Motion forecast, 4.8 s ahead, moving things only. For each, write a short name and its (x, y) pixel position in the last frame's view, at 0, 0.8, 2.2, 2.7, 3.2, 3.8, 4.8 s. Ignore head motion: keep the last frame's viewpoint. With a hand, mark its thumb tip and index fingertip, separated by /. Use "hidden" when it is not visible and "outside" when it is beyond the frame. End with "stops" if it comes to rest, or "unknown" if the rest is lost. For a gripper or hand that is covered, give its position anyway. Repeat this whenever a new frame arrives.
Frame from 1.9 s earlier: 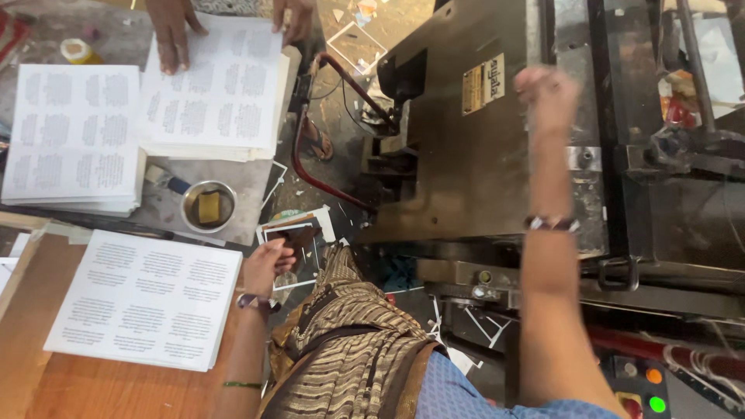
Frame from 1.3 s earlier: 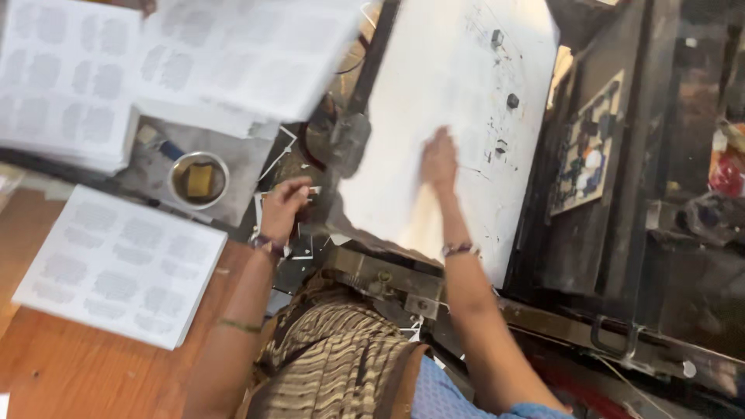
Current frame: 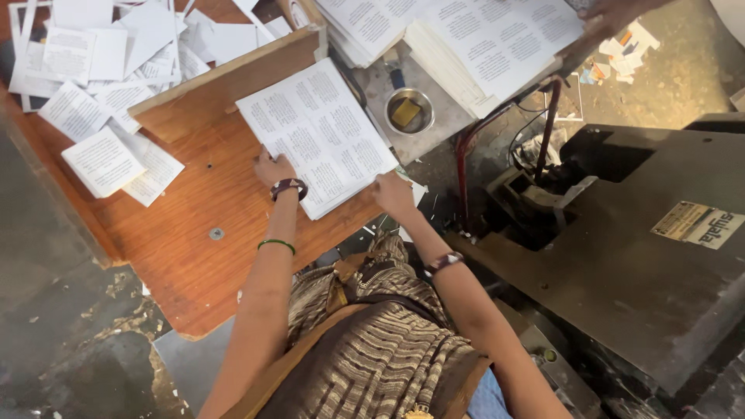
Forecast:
white printed sheet: (317, 134) (284, 141) hidden hidden hidden hidden hidden
white printed sheet: hidden (622, 227) (316, 134) (291, 138) (291, 138) hidden hidden
white printed sheet: (501, 35) (501, 35) hidden hidden (562, 178) (318, 140) (315, 136)
left hand: (278, 150)/(265, 136) (438, 195)/(443, 181) (283, 145)/(246, 120) (268, 132)/(245, 113) (454, 170)/(454, 149) (281, 158)/(269, 145) (294, 179)/(282, 169)
right hand: (367, 185)/(371, 185) (630, 215)/(644, 210) (386, 189)/(382, 170) outside (529, 196)/(553, 189) (367, 204)/(369, 174) (374, 136)/(395, 112)

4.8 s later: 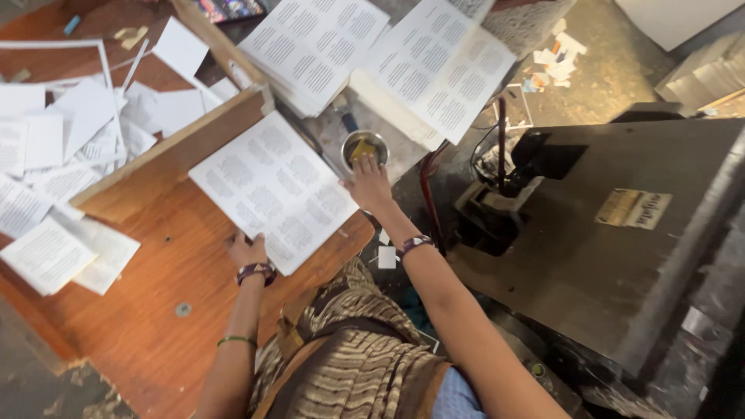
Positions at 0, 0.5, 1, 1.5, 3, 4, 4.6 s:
left hand: (262, 229)/(248, 221) (251, 211)/(228, 200) (324, 216)/(339, 199) (343, 232)/(346, 225) (341, 263)/(345, 269) (359, 227)/(362, 230) (376, 226)/(380, 228)
right hand: (336, 177)/(353, 150) (305, 202)/(307, 195) (341, 188)/(334, 176) (325, 245)/(322, 243) (348, 250)/(349, 246) (444, 236)/(446, 230) outside/(738, 244)

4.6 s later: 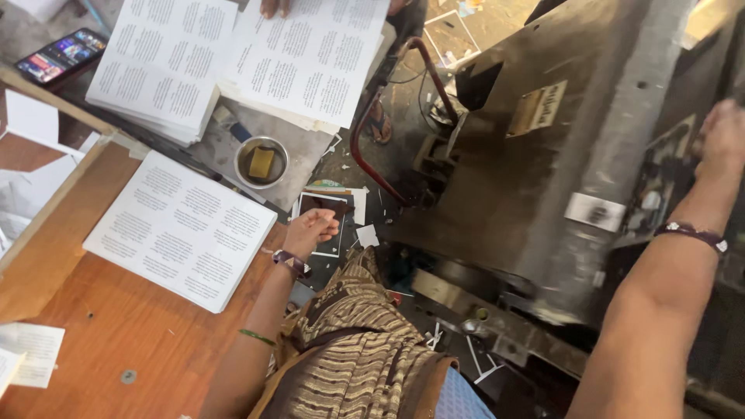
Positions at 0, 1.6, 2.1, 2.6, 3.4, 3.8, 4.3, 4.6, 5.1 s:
white printed sheet: hidden (199, 219) (183, 228) (183, 228) hidden hidden hidden hidden hidden
white printed sheet: (309, 56) hidden hidden (493, 152) (185, 228) (178, 230) stops
white printed sheet: hidden (311, 48) (311, 48) (311, 48) hidden hidden hidden hidden (318, 155)
left hand: (326, 217)/(333, 216) (197, 256)/(167, 255) (303, 219)/(300, 204) (350, 199)/(351, 188) (190, 251)/(167, 245) (195, 257)/(163, 255) (286, 213)/(280, 200) (335, 213)/(334, 202) (307, 178)/(294, 167)
right hand: (720, 95)/(706, 117) (299, 235)/(296, 233) (706, 76)/(692, 76) (491, 151)/(506, 141) (286, 263)/(280, 247) (283, 245)/(280, 236) (656, 79)/(646, 81) (604, 138)/(610, 144) (331, 238)/(331, 208)

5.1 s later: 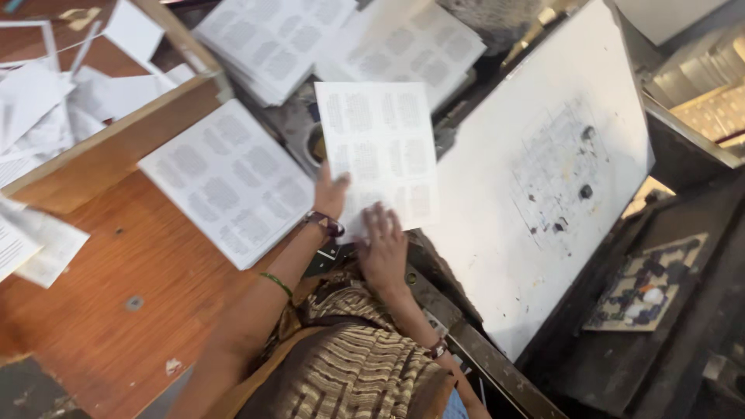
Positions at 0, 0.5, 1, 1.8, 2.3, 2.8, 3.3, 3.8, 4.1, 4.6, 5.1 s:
white printed sheet: (377, 157) (241, 179) (237, 178) (233, 180) (233, 180) (233, 180) (233, 180) (233, 180) (233, 180) (233, 180) hidden
white printed sheet: hidden (362, 67) (362, 67) (362, 67) (362, 67) hidden hidden hidden (552, 209) (285, 162) (232, 179)
left hand: (350, 174)/(340, 161) (217, 197)/(210, 185) (213, 209)/(186, 194) (213, 218)/(176, 204) (216, 217)/(178, 202) (213, 221)/(180, 203) (271, 200)/(257, 178) (347, 219)/(348, 204) (355, 214)/(355, 202) (250, 197)/(241, 181) (208, 209)/(191, 197)
right hand: (361, 235)/(371, 208) (301, 252)/(306, 241) (321, 238)/(312, 229) (329, 251)/(328, 247) (328, 252)/(328, 249) (331, 249)/(329, 243) (475, 216)/(466, 214) (664, 255)/(689, 231) (537, 204)/(544, 192) (313, 243)/(316, 215) (298, 245)/(299, 232)

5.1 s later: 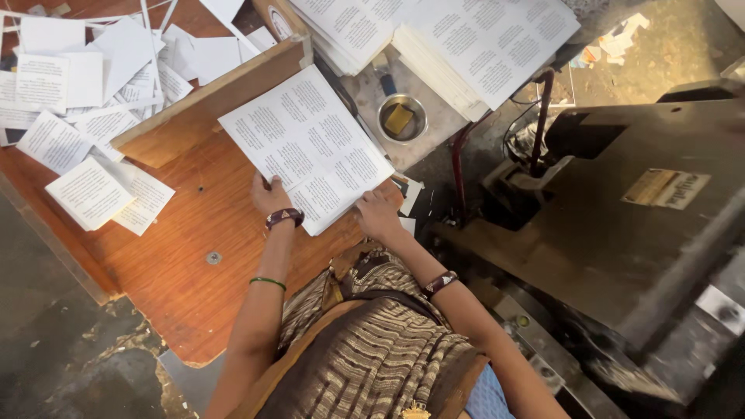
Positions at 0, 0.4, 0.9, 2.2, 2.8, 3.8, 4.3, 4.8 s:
white printed sheet: hidden hidden hidden (312, 148) (306, 149) (294, 137) stops
left hand: (274, 174)/(260, 160) (264, 174)/(238, 158) (405, 183)/(405, 169) (289, 177)/(280, 164) (288, 190)/(263, 178) (295, 187)/(256, 169) (293, 181)/(253, 164) (282, 174)/(239, 159)
right hand: (355, 217)/(357, 204) (468, 198)/(465, 194) unknown

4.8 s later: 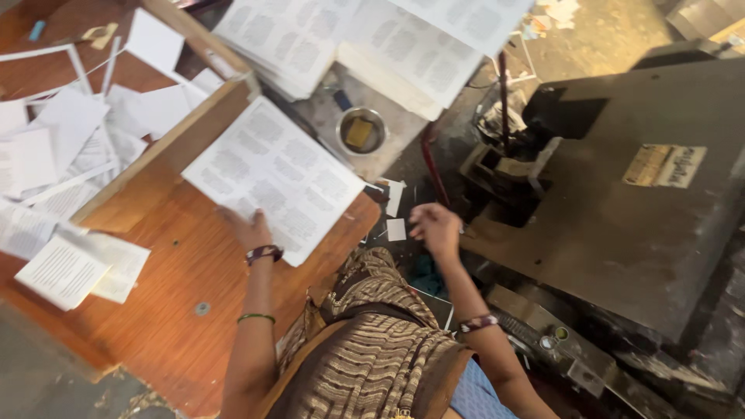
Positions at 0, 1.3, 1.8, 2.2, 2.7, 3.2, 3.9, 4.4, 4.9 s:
white printed sheet: hidden (349, 145) (273, 179) (265, 180) (265, 180) (265, 180) hidden hidden hidden
white printed sheet: (471, 17) (471, 17) hidden hidden hidden (480, 146) (272, 178) stops
left hand: (258, 206)/(211, 200) (306, 175)/(285, 158) (238, 203)/(217, 194) (347, 171)/(347, 157) (459, 206)/(469, 198) (397, 169)/(393, 156) (244, 206)/(219, 196) (252, 215)/(217, 207) (352, 191)/(338, 171)
right hand: (421, 211)/(415, 211) (376, 220)/(380, 190) (340, 153)/(352, 131) (371, 211)/(359, 187) outside (444, 206)/(456, 180) (334, 234)/(336, 226) (389, 205)/(382, 200) unknown

